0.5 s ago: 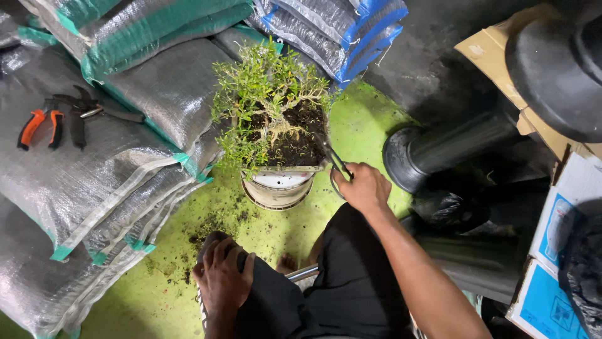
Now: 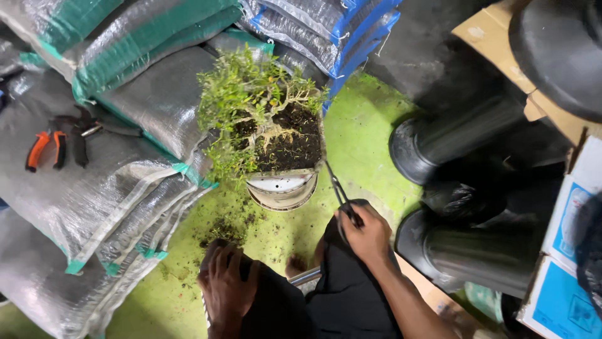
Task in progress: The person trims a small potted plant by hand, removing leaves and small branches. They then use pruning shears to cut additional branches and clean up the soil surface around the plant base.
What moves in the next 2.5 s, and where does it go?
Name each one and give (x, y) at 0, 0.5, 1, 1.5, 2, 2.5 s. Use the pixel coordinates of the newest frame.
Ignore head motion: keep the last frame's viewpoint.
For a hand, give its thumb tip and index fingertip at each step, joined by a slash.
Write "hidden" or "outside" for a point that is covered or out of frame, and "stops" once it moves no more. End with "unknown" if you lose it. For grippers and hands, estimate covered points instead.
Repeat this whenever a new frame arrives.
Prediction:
left hand: (259, 264)/(245, 252) (327, 183)/(305, 154) (325, 171)/(311, 144) (307, 180)/(305, 157) (283, 198)/(285, 176) (287, 186)/(298, 170)
right hand: (339, 212)/(344, 209) (348, 210)/(352, 212) (344, 206)/(345, 209) (344, 206)/(347, 211) (345, 204)/(347, 206) (350, 203)/(350, 200)

